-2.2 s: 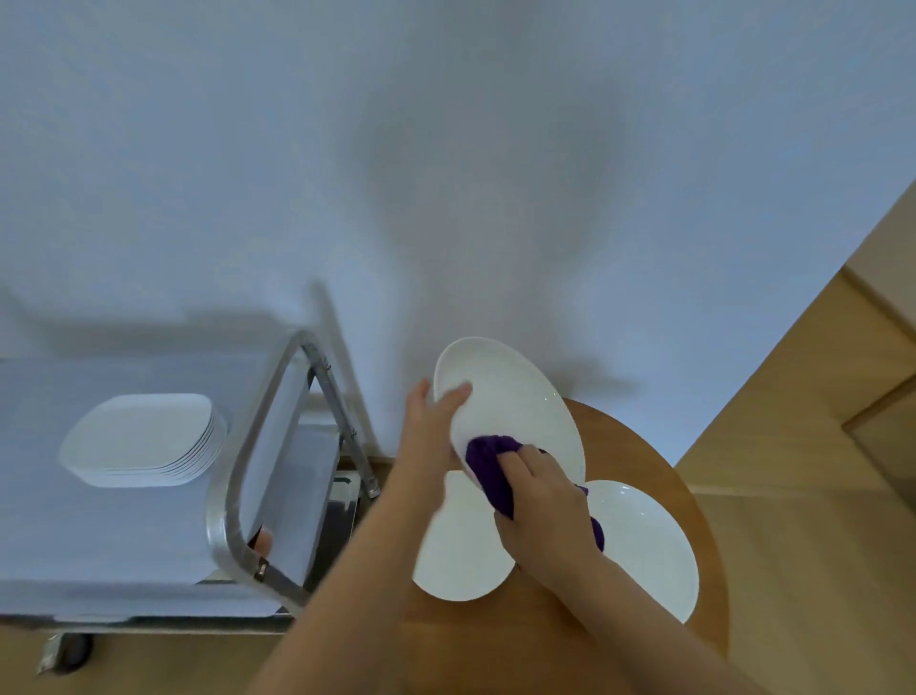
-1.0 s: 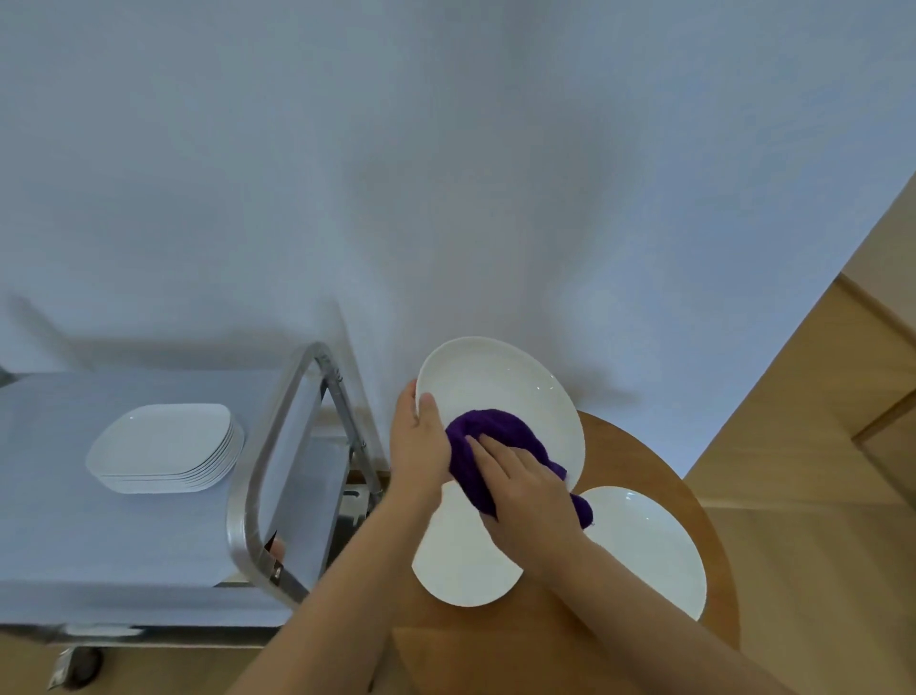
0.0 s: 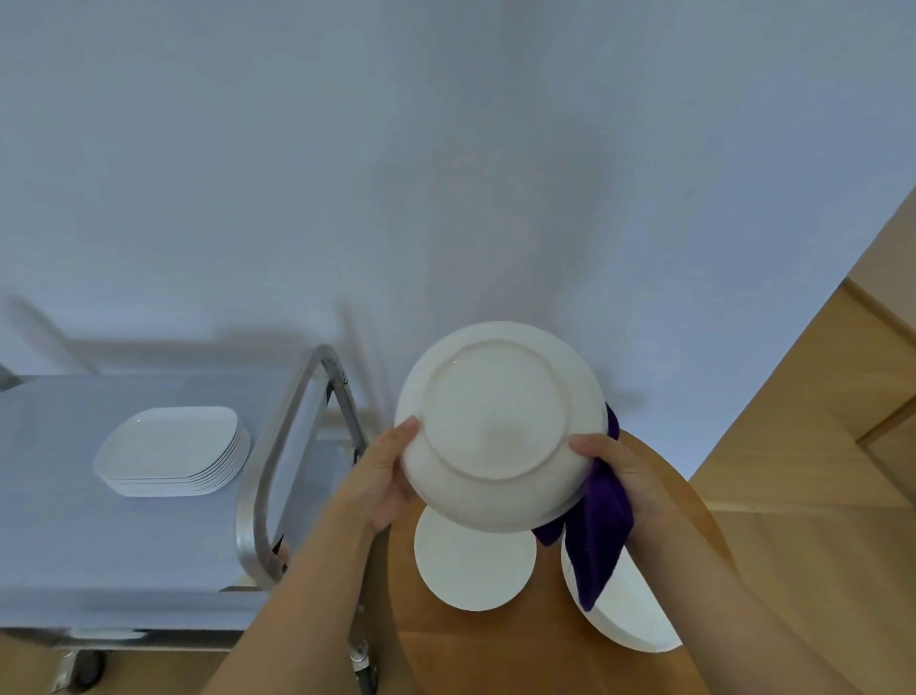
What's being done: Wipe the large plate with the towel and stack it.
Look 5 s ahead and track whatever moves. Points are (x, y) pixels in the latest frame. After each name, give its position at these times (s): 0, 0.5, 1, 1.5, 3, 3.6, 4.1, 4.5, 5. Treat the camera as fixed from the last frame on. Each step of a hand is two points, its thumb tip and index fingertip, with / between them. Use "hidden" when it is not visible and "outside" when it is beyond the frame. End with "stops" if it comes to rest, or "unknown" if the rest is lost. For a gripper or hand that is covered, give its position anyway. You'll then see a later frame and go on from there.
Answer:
purple towel: (598, 523) (608, 447) (472, 384) (569, 430) (553, 466) (599, 521) (596, 446) (488, 389) (520, 456)
large round white plate: (501, 426) (483, 443) (479, 485) (485, 435) (510, 396) (519, 422) (470, 439) (523, 449) (490, 477)
left hand: (433, 433)/(453, 419) (473, 452)/(461, 408) (506, 479)/(491, 437) (474, 433)/(472, 394) (553, 432)/(554, 429) (485, 423)/(433, 356) (396, 413)/(431, 403) (448, 412)/(474, 406) (429, 439)/(455, 431)
right hand: (565, 447)/(546, 420) (648, 381)/(619, 397) (479, 370)/(462, 344) (575, 363)/(553, 367) (538, 371)/(522, 363) (579, 425)/(566, 424) (607, 357)/(585, 373) (477, 389)/(484, 364) (513, 470)/(512, 444)

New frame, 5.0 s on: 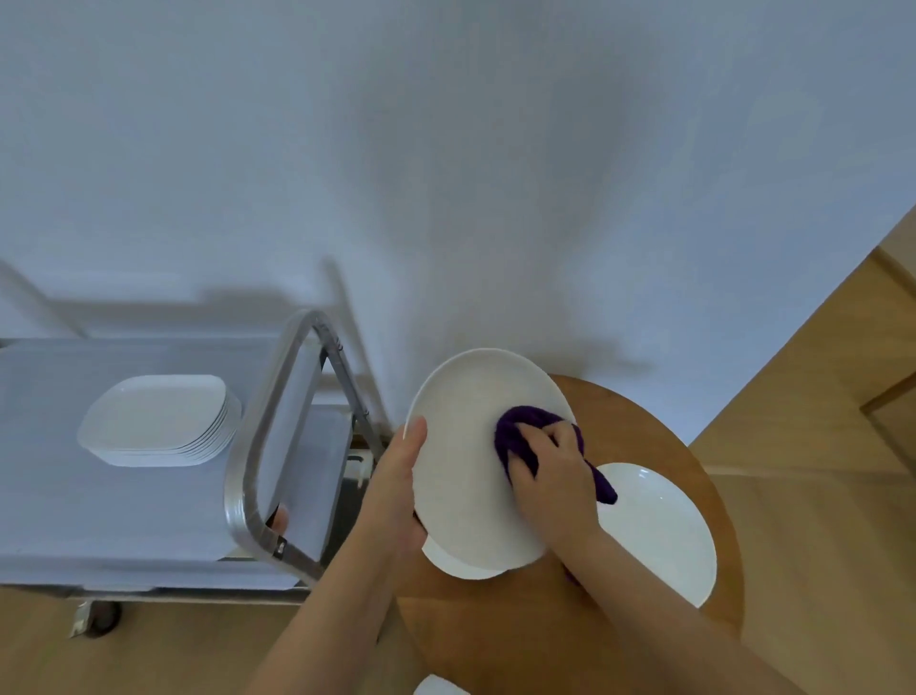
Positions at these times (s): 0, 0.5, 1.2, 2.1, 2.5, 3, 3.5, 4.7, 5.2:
purple towel: (522, 433) (475, 502) (546, 552) (572, 551) (641, 570) (667, 573) (677, 576) (453, 406) (543, 405)
large round white plate: (490, 459) (486, 495) (469, 510) stops
large round white plate: (654, 533) (654, 533) (654, 533) (654, 533) (654, 533) (637, 524) (640, 516) (521, 406) (514, 421)
left hand: (425, 419)/(453, 407) (430, 460)/(442, 463) (423, 489)/(422, 498) (509, 497)/(497, 498) (579, 518)/(565, 521) (579, 498)/(571, 498) (585, 472)/(595, 484) (430, 347)/(470, 369) (443, 338)/(464, 360)
right hand: (515, 447)/(514, 420) (459, 517)/(451, 497) (535, 517)/(541, 496) (570, 506)/(573, 490) (645, 517)/(648, 506) (671, 519)/(674, 509) (702, 517)/(700, 514) (443, 415)/(428, 372) (545, 433)/(531, 380)

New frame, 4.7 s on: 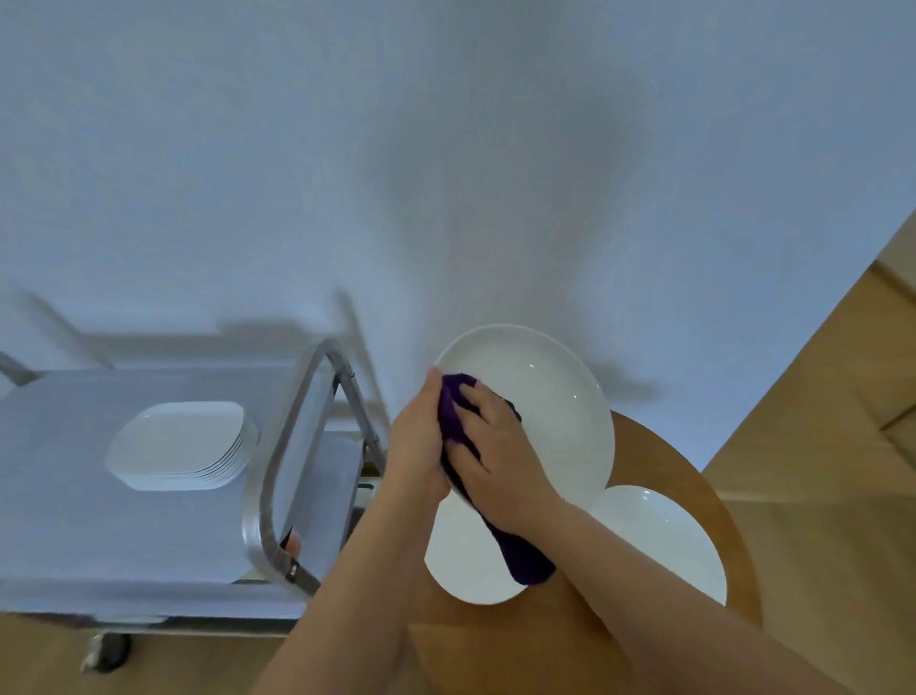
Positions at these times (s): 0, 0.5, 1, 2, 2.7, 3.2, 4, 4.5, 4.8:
purple towel: (458, 423) (544, 423) (475, 358) (464, 388) (601, 440) (630, 472) (483, 302) (581, 375) (570, 427)
large round white plate: (522, 423) (516, 437) (524, 414) (539, 394) (546, 343) (529, 383) (487, 403) (487, 351) (482, 345)
left hand: (436, 368)/(474, 390) (448, 360)/(468, 381) (445, 341)/(477, 354) (448, 335)/(494, 356) (456, 325)/(454, 327) (471, 390)/(471, 364) (510, 404)/(469, 375) (489, 364)/(433, 330) (476, 352)/(427, 340)
right hand: (449, 431)/(435, 392) (546, 449)/(533, 399) (466, 387)/(471, 336) (435, 437)/(451, 350) (555, 366)/(587, 306) (604, 389)/(593, 354) (488, 308)/(484, 268) (589, 298)/(592, 266) (555, 334)/(581, 307)

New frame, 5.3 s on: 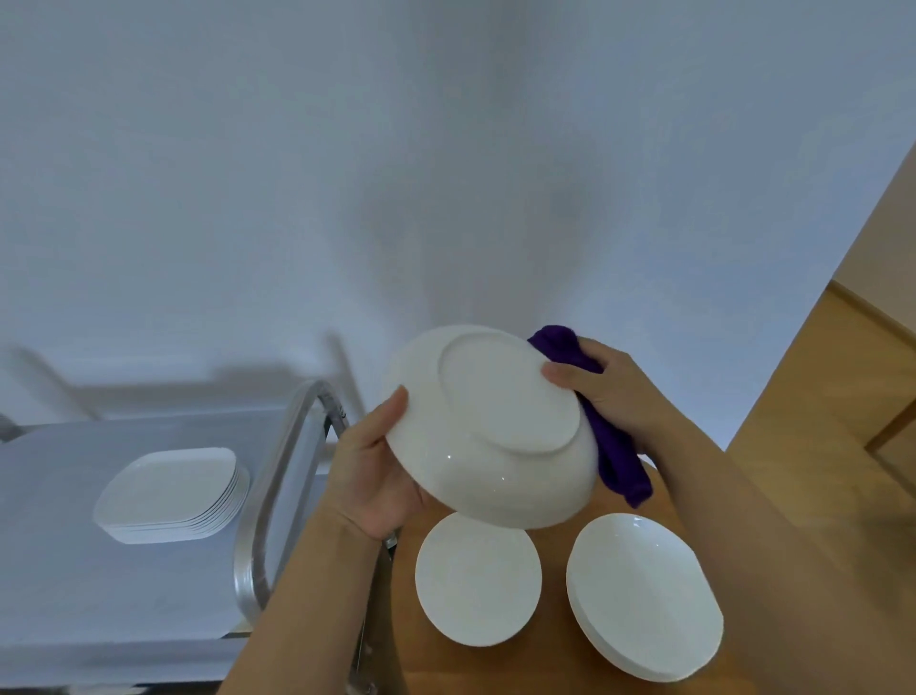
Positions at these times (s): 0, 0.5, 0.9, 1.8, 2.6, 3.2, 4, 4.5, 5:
purple towel: (607, 430) (515, 508) (545, 455) (576, 535) (537, 360) (509, 430) (515, 597) (558, 583) (555, 579)
large round white plate: (492, 426) (461, 382) (487, 389) (513, 424) (498, 415) (467, 441) (468, 569) (480, 573) (473, 582)
left hand: (417, 390)/(466, 375) (499, 377)/(516, 370) (540, 425)/(556, 428) (436, 416)/(450, 408) (433, 382)/(455, 372) (407, 405)/(434, 396) (422, 536)/(437, 541) (436, 551)/(440, 558) (421, 561)/(396, 573)
right hand: (542, 362)/(536, 345) (540, 397)/(522, 371) (516, 335)/(501, 316) (600, 409)/(561, 423) (514, 361)/(528, 332) (506, 458)/(501, 432) (510, 591)/(498, 574) (551, 563)/(551, 542) (545, 562)/(542, 540)

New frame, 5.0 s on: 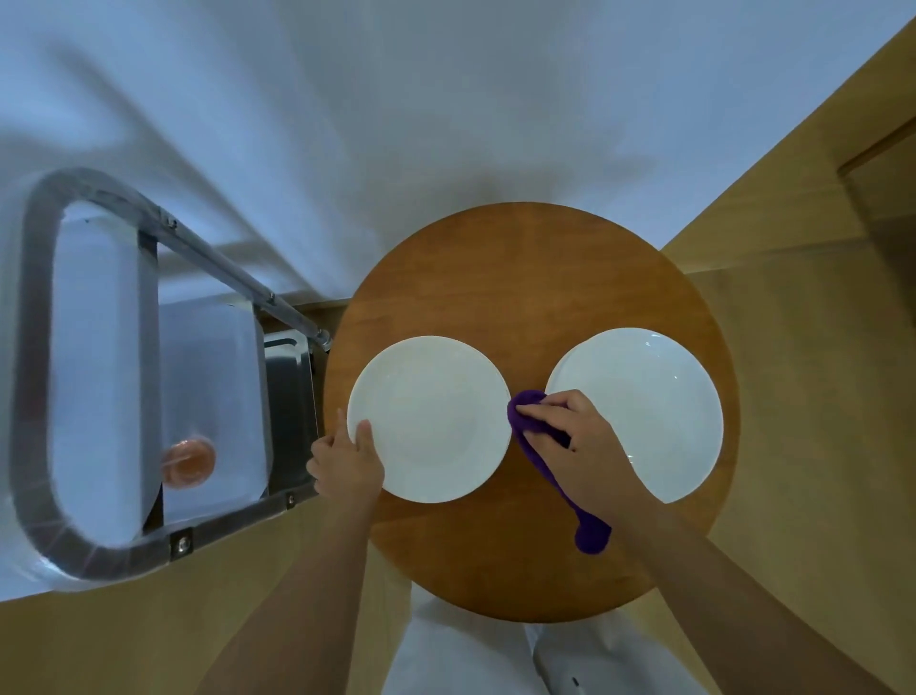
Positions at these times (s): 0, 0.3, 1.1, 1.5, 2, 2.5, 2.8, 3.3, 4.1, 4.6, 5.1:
purple towel: (541, 444) (572, 465) (686, 471) (714, 481) (677, 365) (516, 229) (283, 377) (546, 341) (365, 520) outside hidden
large round white plate: (638, 413) (638, 413) (642, 403) (644, 405) (617, 338) (574, 320) (509, 326) (451, 423) hidden hidden hidden
left hand: (358, 414)/(331, 424) (435, 412)/(395, 383) (578, 364)/(571, 354) (578, 366)/(579, 365) (500, 313)/(532, 292) (337, 283)/(432, 225) (167, 293)/(321, 212) (75, 362)/(372, 226) unknown
right hand: (528, 424)/(521, 393) (551, 416)/(549, 386) (677, 410)/(672, 384) (718, 417)/(720, 395) (646, 344)/(714, 263) (471, 150)/(567, 4) (241, 397)/(161, 261) (555, 408)/(536, 332) (392, 662)/(284, 561) (448, 680)/(482, 651) unknown

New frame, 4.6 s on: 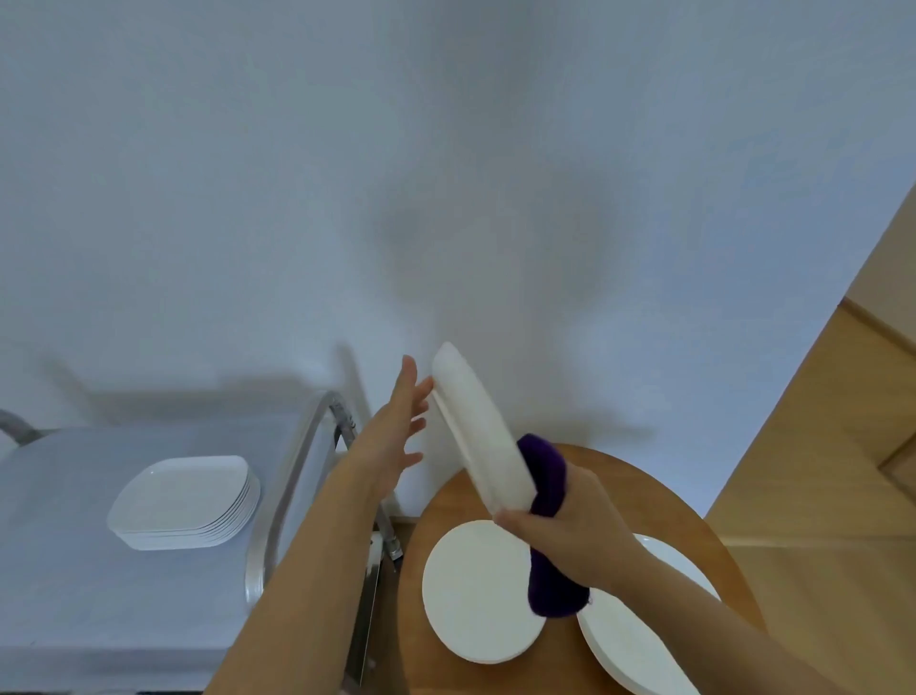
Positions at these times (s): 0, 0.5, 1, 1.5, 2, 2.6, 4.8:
purple towel: (548, 509) (606, 476) (616, 377) (510, 369) (573, 387) (581, 406) (578, 483)
large round white plate: (481, 430) (504, 409) (472, 408) (485, 449) (491, 426) (504, 413) (509, 417)
left hand: (410, 359)/(441, 376) (437, 413)/(452, 393) (465, 414)/(428, 376) (496, 450)/(461, 406) (484, 439)/(447, 375) (513, 427)/(477, 383) (533, 501)/(538, 421)
right hand: (493, 515)/(503, 458) (574, 430)/(550, 385) (590, 350)/(608, 338) (484, 345)/(515, 277) (562, 335)/(562, 332) (572, 372)/(580, 367) (551, 407)/(526, 412)

